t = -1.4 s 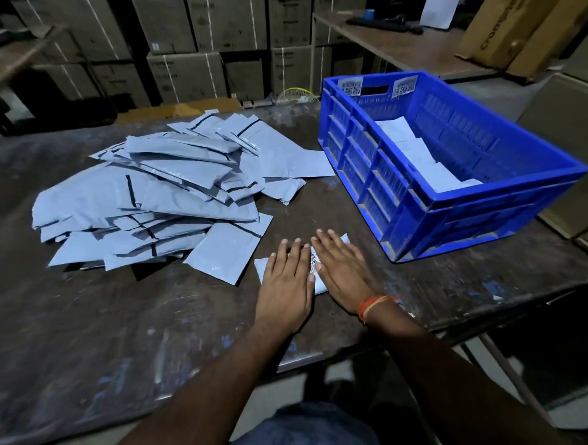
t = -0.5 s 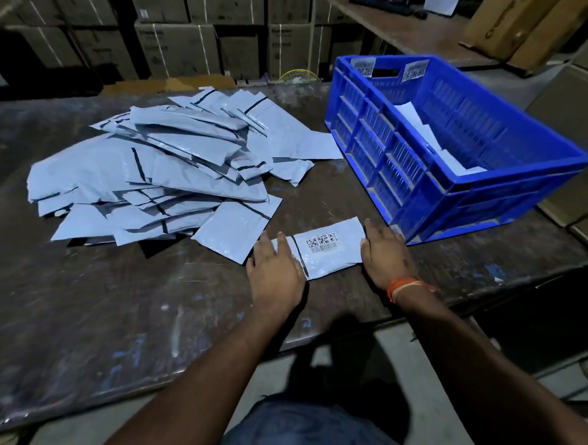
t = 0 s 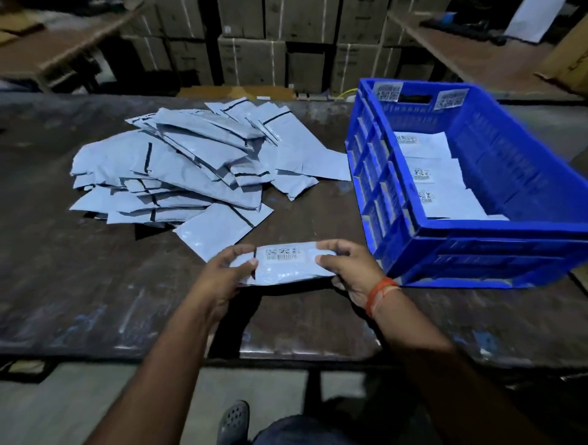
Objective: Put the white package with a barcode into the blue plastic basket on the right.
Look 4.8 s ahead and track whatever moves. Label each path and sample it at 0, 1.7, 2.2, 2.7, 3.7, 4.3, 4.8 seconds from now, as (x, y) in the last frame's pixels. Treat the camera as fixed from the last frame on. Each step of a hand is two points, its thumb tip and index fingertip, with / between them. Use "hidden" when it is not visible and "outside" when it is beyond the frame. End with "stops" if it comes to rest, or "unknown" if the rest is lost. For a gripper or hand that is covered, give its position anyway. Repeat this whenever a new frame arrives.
white package with barcode: (287, 263) (469, 148) (450, 161) (435, 171) stops
white package with barcode: (221, 228) (221, 228) (221, 228) (221, 228) (223, 233) (233, 231) (276, 227)
left hand: (256, 265)/(255, 255) (421, 150)/(437, 143) unknown
right hand: (318, 261)/(317, 249) (498, 159)/(491, 151) unknown

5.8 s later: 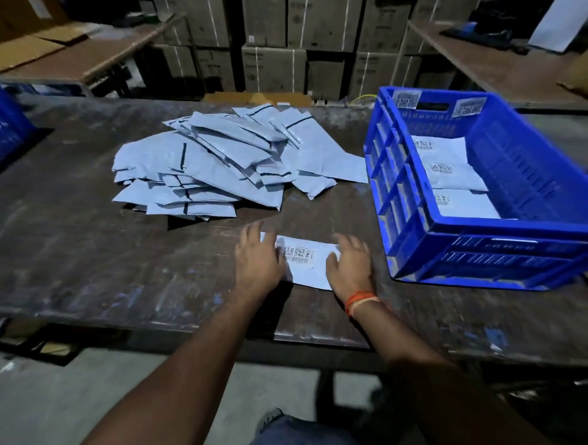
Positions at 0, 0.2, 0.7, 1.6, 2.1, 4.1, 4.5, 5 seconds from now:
white package with barcode: (301, 261) (297, 260) (295, 258) (299, 263) (298, 259) (464, 198) stops
left hand: (279, 247)/(275, 234) (284, 252)/(284, 231) (284, 260)/(289, 238) (268, 256)/(263, 240) (262, 258)/(268, 251) (433, 186)/(419, 192) (415, 128)/(418, 123) (265, 130)/(271, 122)
right hand: (333, 256)/(333, 241) (306, 256)/(311, 235) (302, 265)/(306, 241) (319, 273)/(335, 250) (328, 258)/(324, 245) (496, 198)/(494, 197) (446, 118)/(445, 122) (296, 133)/(292, 131)

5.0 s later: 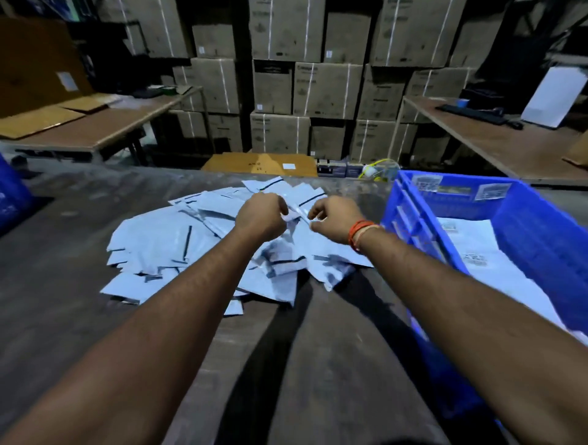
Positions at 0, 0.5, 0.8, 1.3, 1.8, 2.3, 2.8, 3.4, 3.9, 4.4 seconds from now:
white package with green sticker: (225, 204) (242, 209) (243, 213) (280, 236) (310, 370) (311, 387) (309, 385) (311, 389) (311, 387) (281, 386)
left hand: (281, 222)/(287, 212) (214, 218)/(226, 197) (205, 216)/(218, 213) (238, 212)/(235, 210) (255, 346)/(246, 354) (303, 390)/(297, 355) (289, 389)/(285, 353) (301, 390)/(291, 351) (269, 396)/(242, 362) (207, 385)/(210, 363)
right hand: (315, 226)/(311, 222) (278, 235)/(268, 219) (285, 231)/(279, 228) (320, 221)/(322, 210) (353, 342)/(356, 328) (320, 398)/(317, 358) (338, 391)/(345, 353) (326, 384)/(329, 344) (351, 390)/(367, 350) (338, 388)/(331, 377)

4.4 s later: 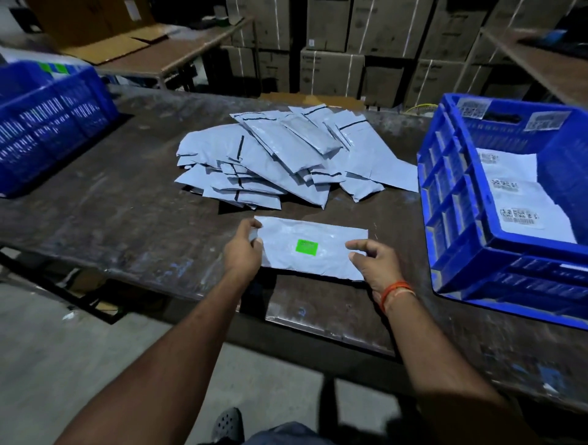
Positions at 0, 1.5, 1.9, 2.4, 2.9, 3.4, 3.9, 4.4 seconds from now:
white package with green sticker: (308, 248) outside outside outside outside outside outside hidden
left hand: (253, 241)/(257, 227) outside outside outside outside outside (14, 100)/(29, 93) (146, 180)/(160, 176)
right hand: (351, 258)/(347, 247) (20, 103)/(20, 97) (3, 83)/(4, 78) (4, 97)/outside (22, 121)/(37, 124) outside/(1, 104) (55, 125)/(64, 121) (157, 213)/(173, 204)

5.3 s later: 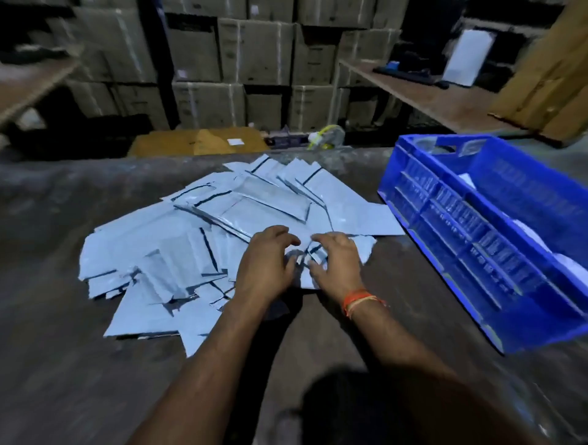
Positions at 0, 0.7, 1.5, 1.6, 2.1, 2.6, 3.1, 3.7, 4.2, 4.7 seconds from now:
white package with green sticker: (253, 218) (329, 242) (371, 348) (375, 346) (373, 342) (381, 344) (385, 349) (385, 349) (370, 360) (166, 386)
left hand: (294, 255)/(297, 242) (296, 278)/(274, 236) (329, 354)/(323, 335) (354, 350)/(344, 326) (366, 353)/(352, 319) (337, 343)/(324, 315) (376, 345)/(360, 320) (344, 354)/(334, 334) (318, 371)/(322, 361) (72, 432)/(71, 411)
right hand: (311, 265)/(312, 243) (383, 238)/(382, 241) (431, 328)/(427, 309) (410, 332)/(402, 303) (404, 354)/(386, 320) (421, 356)/(430, 324) (408, 353)/(397, 319) (429, 358)/(430, 324) (418, 364)/(410, 346) (239, 378)/(228, 350)

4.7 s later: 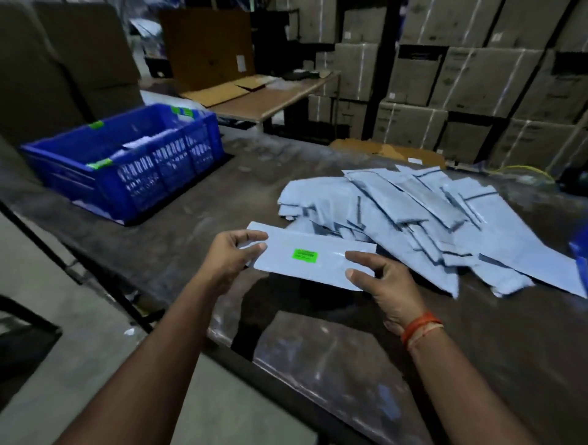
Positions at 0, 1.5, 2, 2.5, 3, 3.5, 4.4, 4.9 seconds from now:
white package with green sticker: (307, 256) (135, 110) (164, 129) (165, 134) stops
white package with green sticker: (326, 202) (326, 202) (326, 202) (326, 202) (326, 202) (330, 193) (249, 207) (241, 228)
left hand: (264, 247)/(266, 240) (120, 110)/(124, 106) (152, 130)/(156, 128) (168, 122)/(176, 116) (215, 129)/(223, 124) (248, 185)/(256, 184) (223, 187)/(223, 184) (210, 201)/(215, 191)
right hand: (347, 274)/(348, 256) (153, 118)/(153, 113) (174, 128)/(182, 130) (167, 119)/(176, 114) (235, 148)/(242, 144) (299, 200)/(304, 192) (249, 196)/(264, 196) (254, 233)/(261, 227)

